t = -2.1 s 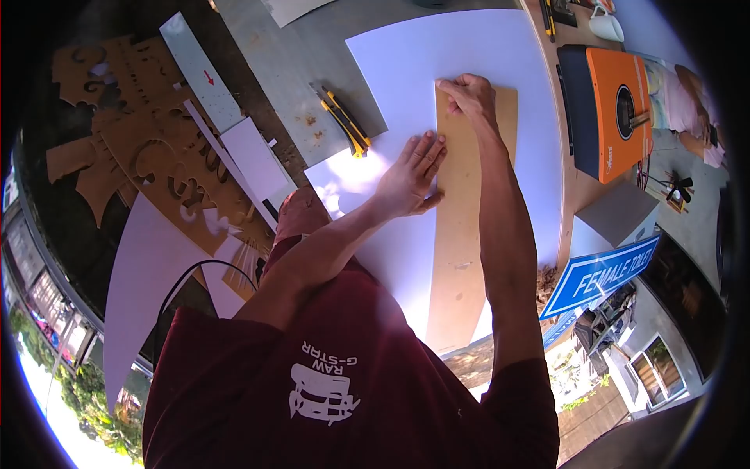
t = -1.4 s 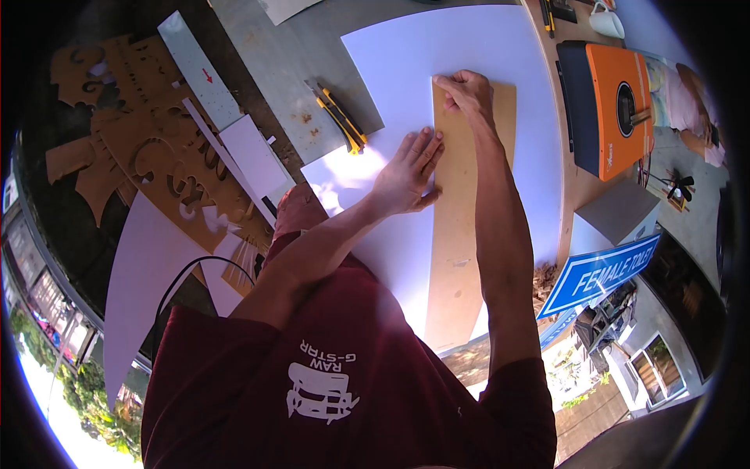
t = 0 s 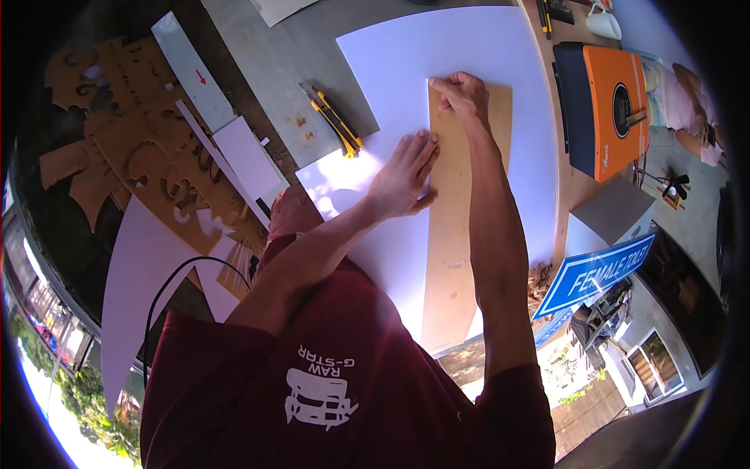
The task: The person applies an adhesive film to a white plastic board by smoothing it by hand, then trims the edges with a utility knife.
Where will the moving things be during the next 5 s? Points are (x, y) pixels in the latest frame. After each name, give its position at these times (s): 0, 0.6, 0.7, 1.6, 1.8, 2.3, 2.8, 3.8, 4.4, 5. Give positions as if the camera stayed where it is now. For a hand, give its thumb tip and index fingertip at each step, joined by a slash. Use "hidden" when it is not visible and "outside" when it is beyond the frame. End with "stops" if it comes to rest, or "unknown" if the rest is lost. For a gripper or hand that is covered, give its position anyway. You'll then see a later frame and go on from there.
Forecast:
brown backing paper: (454, 217) (445, 218) (445, 218) (439, 221) (441, 218) (444, 218) (449, 222) (472, 226) (435, 264) (436, 282)
left hand: (434, 193)/(437, 148) (435, 193)/(437, 148) (435, 193)/(437, 148) (434, 193)/(437, 149) (435, 193)/(437, 148) (435, 194)/(437, 149) (433, 187)/(437, 149) (424, 80)/(416, 62) stops
right hand: (430, 82)/(442, 89) (432, 83)/(434, 86) (431, 83)/(433, 85) (429, 83)/(437, 95) (439, 88)/(445, 101) (441, 88)/(446, 96) (448, 89)/(455, 120) (471, 252)/(465, 264) (449, 349)/(446, 353) (465, 357)/(455, 359)

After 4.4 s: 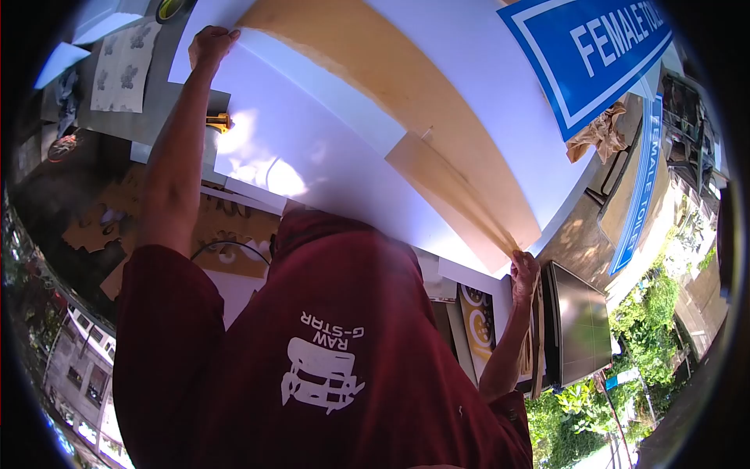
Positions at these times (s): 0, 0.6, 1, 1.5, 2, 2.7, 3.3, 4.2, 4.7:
brown backing paper: (439, 158) (461, 179) (424, 126) (321, 72) (341, 69) (351, 74) (358, 83) (425, 102) (472, 156)
torn strip of brown paper: hidden hidden hidden hidden hidden hidden hidden (300, 52) (369, 79)
left hand: (238, 33)/(227, 36) (242, 34)/(224, 33) (264, 53)/(222, 41) (256, 53)/(223, 40) (254, 57)/(223, 43) (253, 55)/(226, 39) (256, 53)/(231, 38) (268, 55)/(236, 31) (300, 51)/(249, 22)
right hand: (515, 251)/(515, 258) (546, 253)/(537, 262) (494, 179)/(506, 201) (241, 32)/(270, 18) (241, 24)/(262, 8) (248, 13)/(266, 6) (251, 17)/(269, 18) (346, 52)/(352, 71) (420, 107)/(420, 131)

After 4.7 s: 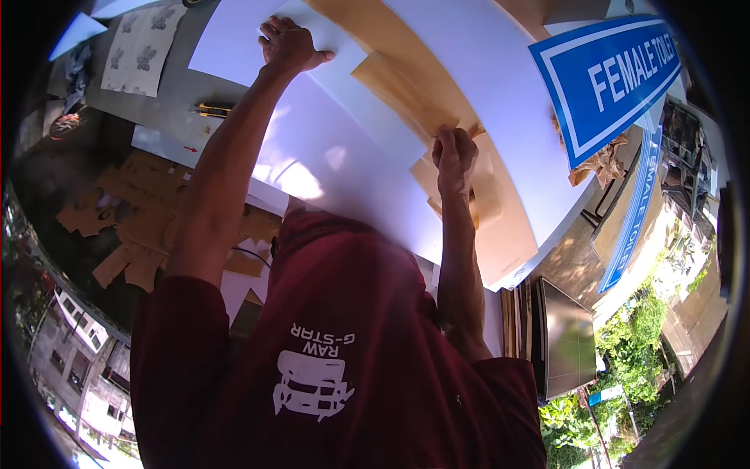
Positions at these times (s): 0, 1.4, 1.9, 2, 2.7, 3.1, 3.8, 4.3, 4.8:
brown backing paper: (483, 174) (455, 153) (455, 153) (455, 153) (450, 130) (447, 124) (441, 121) stops
torn strip of brown paper: (404, 94) (596, 179) (587, 182) stops
right hand: (443, 125)/(441, 147) (631, 162)/(625, 156) (516, 191)/(507, 199) (435, 135)/(435, 143) (292, 1)/outside outside outside outside outside

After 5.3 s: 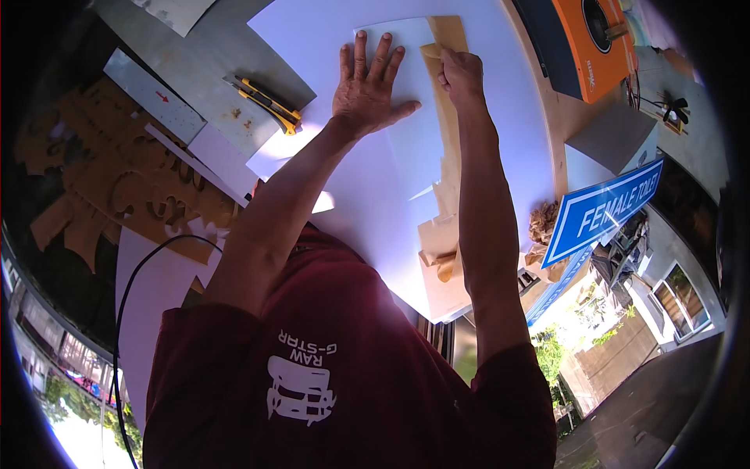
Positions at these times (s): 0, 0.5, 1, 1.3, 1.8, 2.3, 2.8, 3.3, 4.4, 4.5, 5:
brown backing paper: (449, 199) (457, 205) (435, 229) (432, 236) (458, 260) (476, 251) (442, 240) (449, 266) stops
right hand: (442, 54)/(442, 65) (479, 232)/(474, 240) (462, 331)/(460, 336) (468, 343)/(463, 348) (490, 281)/(488, 279) (440, 141)/(454, 172) (452, 178)/(458, 187) (428, 191)/(443, 167) (445, 202)/(448, 181) (449, 211)/(449, 192) (446, 186)/(447, 184)

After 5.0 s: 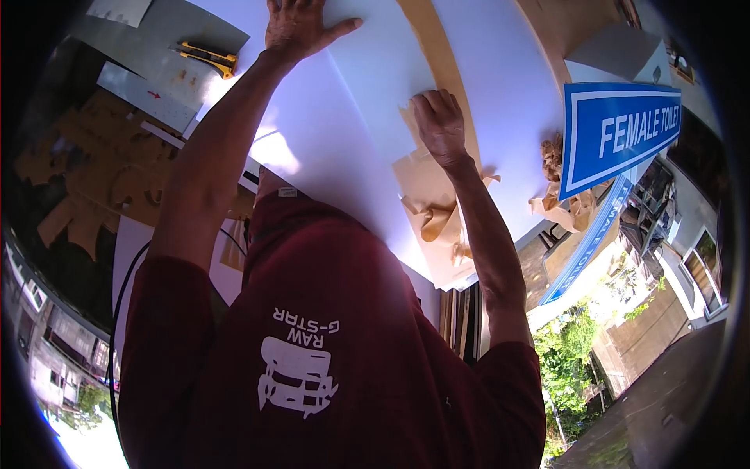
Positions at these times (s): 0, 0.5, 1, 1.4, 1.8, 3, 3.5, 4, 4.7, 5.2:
brown backing paper: (434, 197) (430, 180) (434, 192) (441, 198) (438, 205) (436, 204) (439, 219) stops
right hand: (417, 106)/(417, 103) (433, 188)/(438, 191) (430, 107)/(426, 104) (465, 241)/(463, 237) (446, 182)/(456, 185) (447, 158)/(453, 151) (406, 154)/(406, 127) (399, 155)/(406, 124) (393, 141)/(396, 110) (405, 143)/(413, 111)

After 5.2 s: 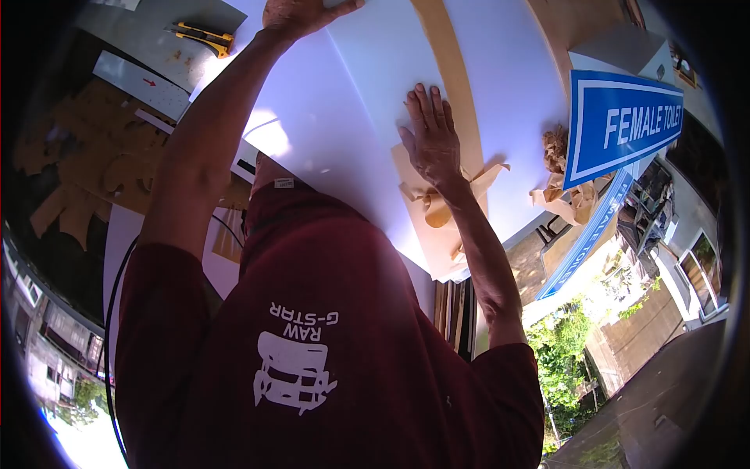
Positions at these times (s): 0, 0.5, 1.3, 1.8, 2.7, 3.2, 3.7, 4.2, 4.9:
brown backing paper: (439, 203) (456, 193) (441, 193) (439, 193) (443, 190) (457, 196) (455, 193) (451, 195) (448, 199)
right hand: (406, 126)/(415, 93) (398, 136)/(411, 106) (422, 115)/(426, 115) (444, 151)/(442, 149) (465, 201)/(463, 203) (394, 158)/(411, 176) (395, 158)/(410, 161) (394, 152)/(404, 157) (400, 156)/(402, 153)

